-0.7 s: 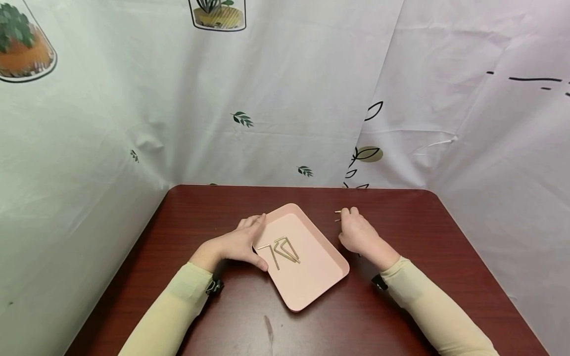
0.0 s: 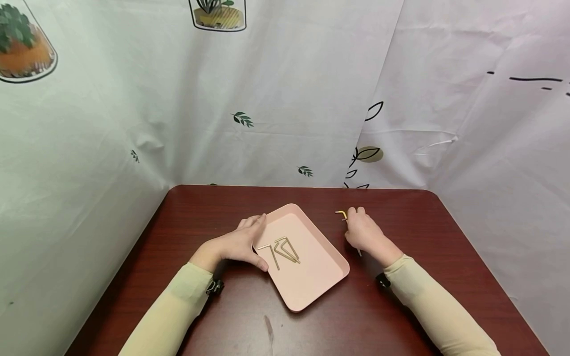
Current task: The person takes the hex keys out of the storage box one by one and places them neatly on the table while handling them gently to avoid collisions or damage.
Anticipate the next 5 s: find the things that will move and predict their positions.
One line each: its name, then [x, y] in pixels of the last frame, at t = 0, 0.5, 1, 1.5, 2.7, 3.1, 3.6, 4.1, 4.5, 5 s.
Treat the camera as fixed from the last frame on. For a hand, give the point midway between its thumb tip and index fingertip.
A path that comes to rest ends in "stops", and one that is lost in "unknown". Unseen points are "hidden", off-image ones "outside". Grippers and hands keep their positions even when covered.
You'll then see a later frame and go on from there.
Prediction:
small brass hex key: [344, 220] [348, 219] [352, 217] stops
right hand: [349, 227] [353, 227] [357, 224] stops

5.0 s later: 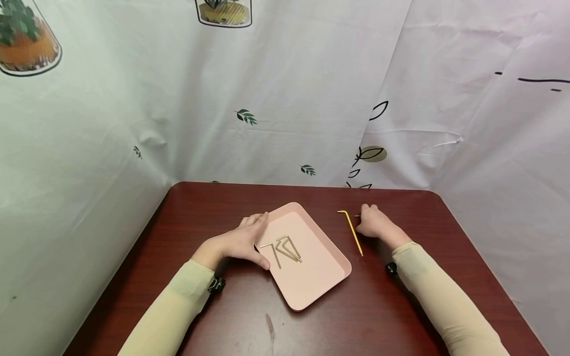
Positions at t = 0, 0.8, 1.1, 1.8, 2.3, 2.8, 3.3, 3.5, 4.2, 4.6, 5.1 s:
right hand: [362, 222] [357, 216] [352, 214] [342, 216] [336, 217] [330, 220] [321, 224] [318, 226] [307, 228] [304, 232] [299, 235]

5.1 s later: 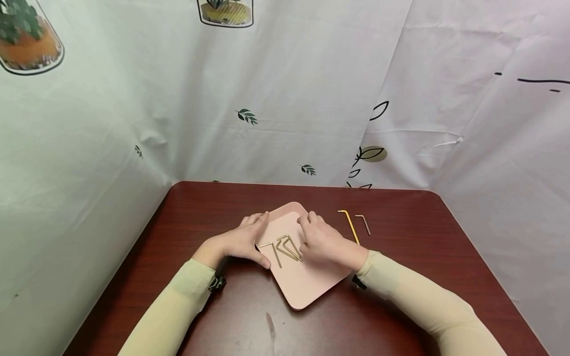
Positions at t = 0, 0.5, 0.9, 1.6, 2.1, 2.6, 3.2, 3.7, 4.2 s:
right hand: [300, 235] [294, 238] [292, 240] [287, 240] stops

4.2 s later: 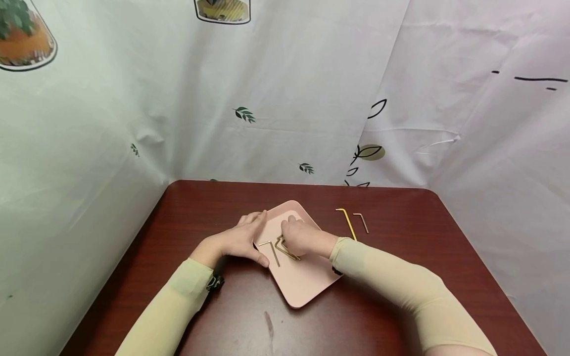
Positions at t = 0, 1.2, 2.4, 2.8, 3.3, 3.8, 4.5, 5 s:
medium brass hex key: [283, 237] [283, 237] [283, 231] [285, 229] [287, 227] [292, 226] [298, 227] [304, 226]
right hand: [284, 239] [283, 239] [285, 230] [286, 227] [291, 224] [296, 226] [303, 230] [307, 231]

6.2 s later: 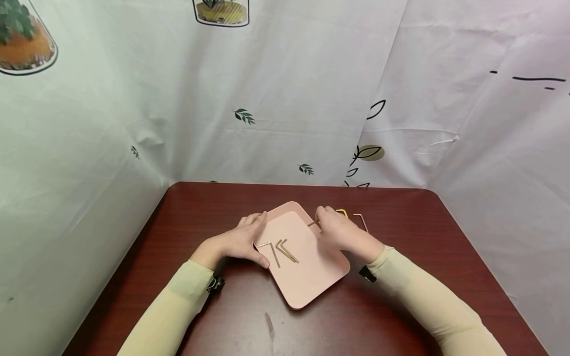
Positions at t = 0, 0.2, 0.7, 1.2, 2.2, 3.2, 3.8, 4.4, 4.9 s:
medium brass hex key: [313, 223] [314, 224] [319, 222] [325, 220] [341, 222] [357, 220] [363, 219] [369, 216] [370, 213]
right hand: [314, 228] [315, 229] [325, 228] [331, 226] [347, 229] [362, 227] [367, 225] [374, 223] [376, 219]

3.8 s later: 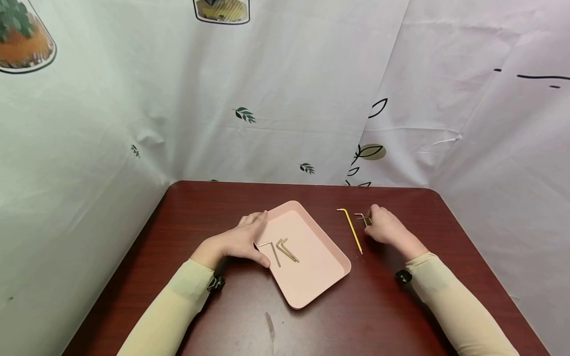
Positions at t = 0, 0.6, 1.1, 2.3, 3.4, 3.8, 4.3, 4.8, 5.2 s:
right hand: [369, 225] [375, 223] [378, 219] [377, 218] [379, 221] [378, 220] [362, 216] [342, 217] [328, 221]

